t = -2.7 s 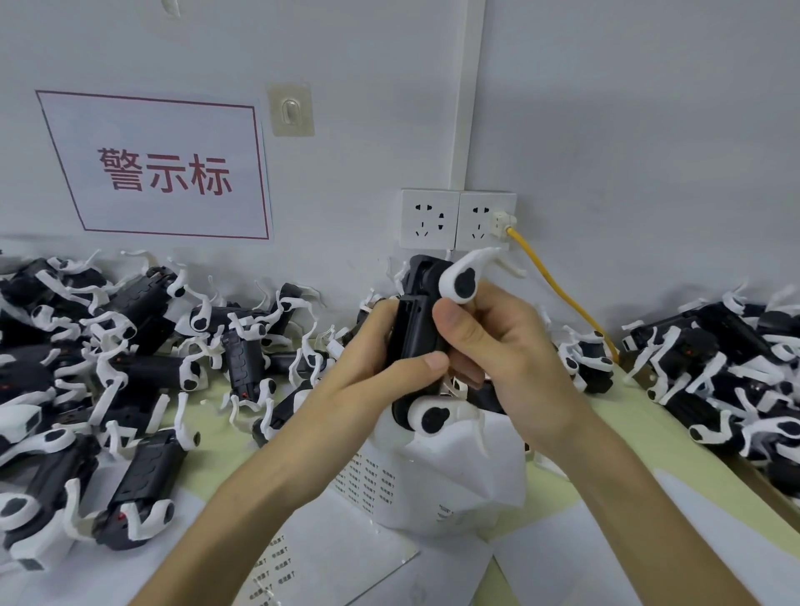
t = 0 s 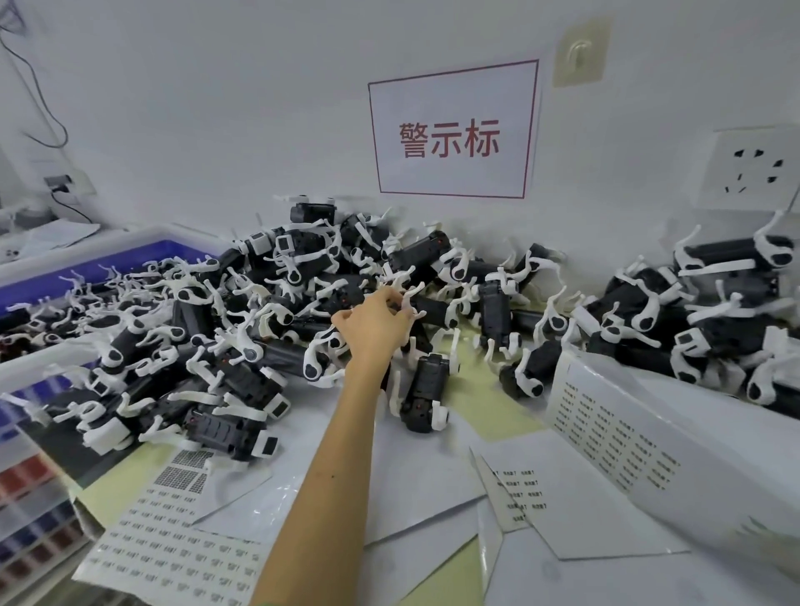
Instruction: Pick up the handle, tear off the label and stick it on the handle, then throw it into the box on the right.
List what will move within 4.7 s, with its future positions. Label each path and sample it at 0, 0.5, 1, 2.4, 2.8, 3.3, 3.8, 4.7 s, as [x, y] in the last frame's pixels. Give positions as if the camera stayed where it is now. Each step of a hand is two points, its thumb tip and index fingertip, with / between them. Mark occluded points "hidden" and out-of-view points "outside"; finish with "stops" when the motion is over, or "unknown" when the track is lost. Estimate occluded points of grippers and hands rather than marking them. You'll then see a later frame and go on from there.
black handle with white legs: [429, 310] [424, 244] [769, 118] [621, 137] [765, 167] [779, 306] [766, 296] [682, 297]
glossy sheet of printed labels: [656, 450] [656, 450] [656, 450] [694, 461] outside [778, 305] [751, 333] [736, 344]
left hand: [403, 295]/[403, 302] [380, 230]/[392, 246] [586, 207]/[605, 233] [527, 168]/[555, 218] [615, 196]/[672, 238] [736, 354]/[718, 337] [727, 354]/[709, 331] [654, 317]/[626, 320]

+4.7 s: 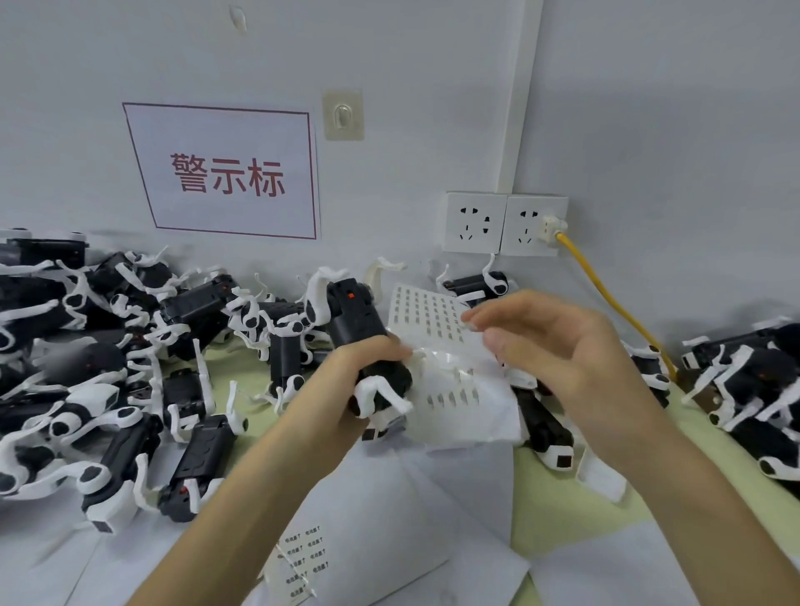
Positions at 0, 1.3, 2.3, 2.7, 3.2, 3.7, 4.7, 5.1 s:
black handle with white legs: [365, 344] [345, 315] [369, 317] [412, 323] [432, 340] [435, 347] stops
glossy sheet of printed labels: [450, 369] [472, 522] stops
small printed label: hidden hidden [469, 314] [469, 315] [464, 324] [460, 331] stops
left hand: [399, 351]/[369, 359] [393, 344]/[388, 331] [427, 329]/[414, 325] [438, 319]/[431, 314] [475, 351]/[438, 328] [479, 346]/[438, 335] [480, 353]/[430, 345] [486, 356]/[430, 343]
right hand: [482, 339]/[474, 333] [503, 307]/[493, 291] [469, 327]/[475, 320] [466, 314]/[476, 319] [467, 323]/[465, 322] [464, 328]/[462, 331] stops

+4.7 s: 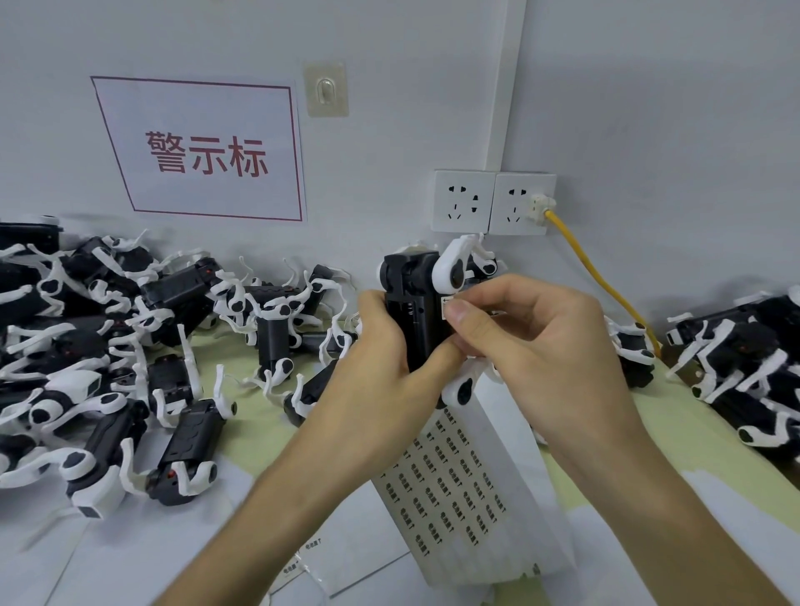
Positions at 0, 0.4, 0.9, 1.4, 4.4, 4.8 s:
right hand: [449, 303]/[448, 309] [448, 302]/[449, 310] [452, 303]/[451, 309] [458, 316]/[470, 332] unknown

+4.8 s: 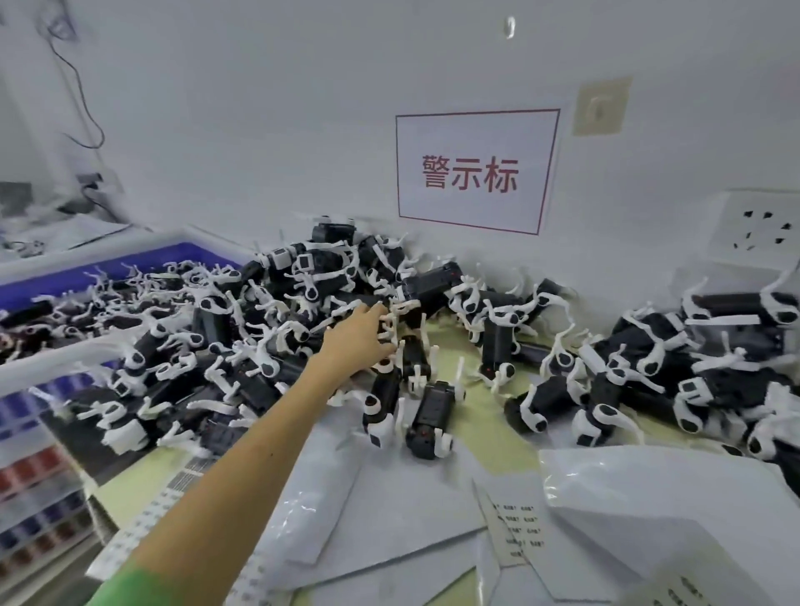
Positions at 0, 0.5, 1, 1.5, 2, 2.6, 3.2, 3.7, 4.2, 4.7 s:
black handle with white legs: [429, 282] [429, 282] [429, 282] hidden hidden outside outside [650, 289] [618, 307] [684, 373]
glossy sheet of printed labels: [681, 581] [681, 581] [681, 581] [681, 581] [681, 581] [681, 581] hidden hidden [651, 513] outside

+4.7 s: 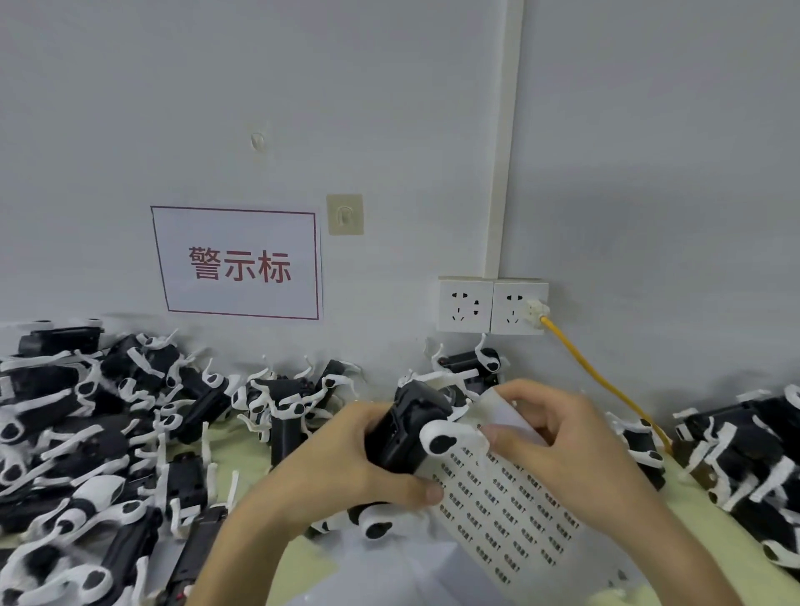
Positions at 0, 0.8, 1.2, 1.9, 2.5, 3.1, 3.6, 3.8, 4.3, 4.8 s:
black handle with white legs: [400, 450] [365, 410] [431, 446] [349, 419] [408, 465] [374, 436] [393, 449] [395, 450] [394, 444] [406, 440]
glossy sheet of printed labels: [525, 506] [508, 451] [495, 532] [499, 463] [507, 541] [485, 514] [458, 513] [466, 508] [457, 517] [465, 502]
left hand: [441, 497]/[443, 452] [417, 427]/[404, 406] [447, 502]/[462, 455] [398, 453]/[382, 410] [448, 525]/[478, 461] [414, 470]/[450, 387] [435, 479]/[473, 393] [437, 484]/[476, 403] [435, 482]/[468, 394] [452, 470]/[470, 388]
right hand: [477, 425]/[474, 406] [522, 405]/[505, 393] [486, 441]/[453, 427] [568, 383]/[557, 358] [507, 402]/[510, 397] [473, 398]/[478, 360] [475, 400]/[486, 383] [481, 402]/[491, 381] [484, 396]/[492, 392] [487, 389]/[499, 390]

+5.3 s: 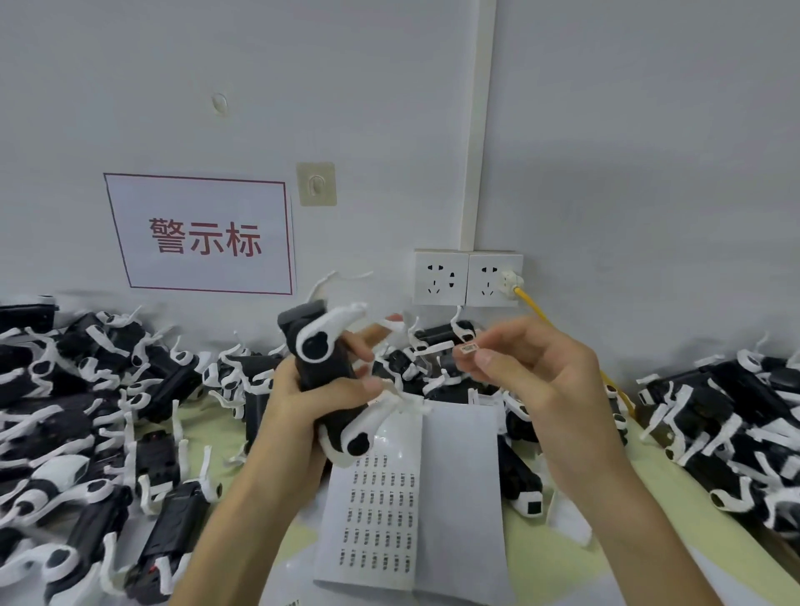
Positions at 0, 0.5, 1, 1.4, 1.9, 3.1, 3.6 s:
black handle with white legs: [326, 379] [367, 400] [365, 397] [373, 394] [398, 388] [408, 391] [405, 395]
small printed label: [469, 349] [457, 361] [454, 349] [462, 343] [426, 372] [432, 371] hidden
left hand: [383, 400]/[372, 370] [419, 425]/[408, 395] [417, 421]/[409, 393] [428, 404]/[419, 377] [450, 398]/[437, 385] [457, 410]/[443, 375] [463, 412]/[444, 381]
right hand: [478, 357]/[475, 352] [465, 360]/[461, 354] [461, 351]/[457, 350] [463, 345]/[467, 350] [428, 368]/[428, 371] [432, 364]/[430, 373] [426, 367]/[450, 396]

